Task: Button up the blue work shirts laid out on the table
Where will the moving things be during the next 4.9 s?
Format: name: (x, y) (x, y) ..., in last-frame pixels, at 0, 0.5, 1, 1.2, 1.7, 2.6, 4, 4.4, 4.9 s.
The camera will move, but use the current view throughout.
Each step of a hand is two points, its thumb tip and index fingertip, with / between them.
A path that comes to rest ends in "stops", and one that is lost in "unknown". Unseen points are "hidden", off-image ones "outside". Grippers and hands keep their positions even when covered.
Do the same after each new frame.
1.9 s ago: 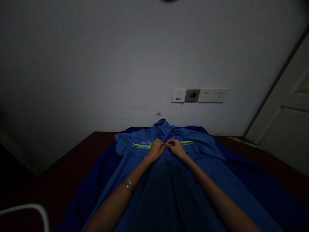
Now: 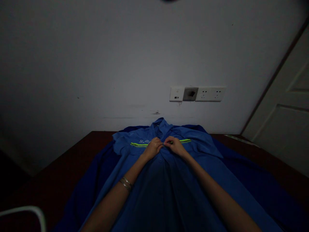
light blue work shirt with neon stripe: (164, 175) (164, 175) (164, 176) (164, 175) (164, 175) (164, 175) (163, 182) (160, 180) (158, 176)
left hand: (164, 146)/(164, 147) (163, 145)/(164, 147) (163, 147)/(163, 148) (162, 146)/(163, 147) (162, 146)/(163, 148) (163, 147)/(163, 146) (146, 142)/(148, 142) (140, 148)/(141, 146) (143, 157)/(143, 157)
right hand: (164, 144)/(164, 144) (164, 144)/(164, 144) (165, 145)/(166, 147) (165, 144)/(164, 144) (165, 145)/(163, 144) (167, 145)/(164, 143) (177, 139)/(172, 139) (174, 140)/(170, 140) (154, 134)/(149, 135)

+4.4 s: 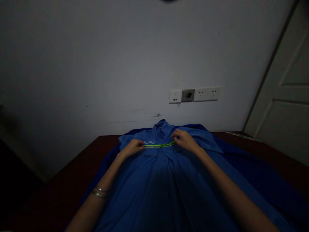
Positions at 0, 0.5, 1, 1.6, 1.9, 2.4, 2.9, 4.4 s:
light blue work shirt with neon stripe: (164, 176) (162, 173) (161, 169) (162, 169) (162, 169) (162, 169) (162, 169) (161, 167)
left hand: (144, 147)/(145, 146) (147, 156)/(147, 156) unknown
right hand: (175, 138)/(171, 138) (156, 134)/(151, 135) (152, 138)/(148, 139) (150, 145)/(147, 146) (148, 146)/(146, 141) (147, 145)/(147, 143) (150, 143)/(149, 141) (147, 147)/(145, 146)

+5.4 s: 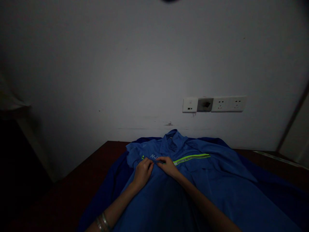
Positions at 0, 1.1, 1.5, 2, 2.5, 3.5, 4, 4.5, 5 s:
left hand: (152, 164)/(154, 165) (152, 163)/(155, 164) (151, 162)/(148, 161) (152, 162)/(146, 161) (152, 162)/(146, 161) (154, 162)/(153, 166) (153, 163)/(150, 166) (152, 163)/(149, 164) (153, 161)/(152, 160)

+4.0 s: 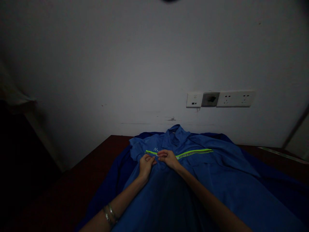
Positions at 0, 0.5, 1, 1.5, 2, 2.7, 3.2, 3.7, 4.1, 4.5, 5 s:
left hand: (156, 156)/(153, 159) (155, 156)/(151, 157) (156, 155)/(155, 154) (157, 160)/(159, 158) (156, 159)/(156, 158) (155, 156)/(153, 159) (156, 159)/(156, 160) (156, 157)/(155, 157) (156, 154)/(157, 152) (157, 157)/(158, 156) (156, 158)/(157, 157)

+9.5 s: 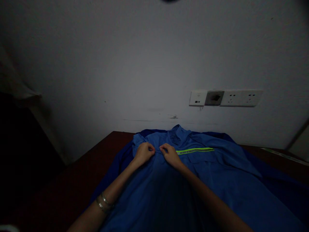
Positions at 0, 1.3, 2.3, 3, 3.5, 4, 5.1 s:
left hand: (155, 151)/(155, 152) (158, 151)/(153, 155) (158, 154)/(158, 155) (140, 141)/(136, 142) (137, 138)/(138, 135) unknown
right hand: (161, 149)/(159, 150) (161, 152)/(158, 151) (161, 150)/(158, 151) (169, 151)/(164, 151) (208, 148)/(202, 147) (215, 158)/(207, 155) (214, 158)/(209, 157)

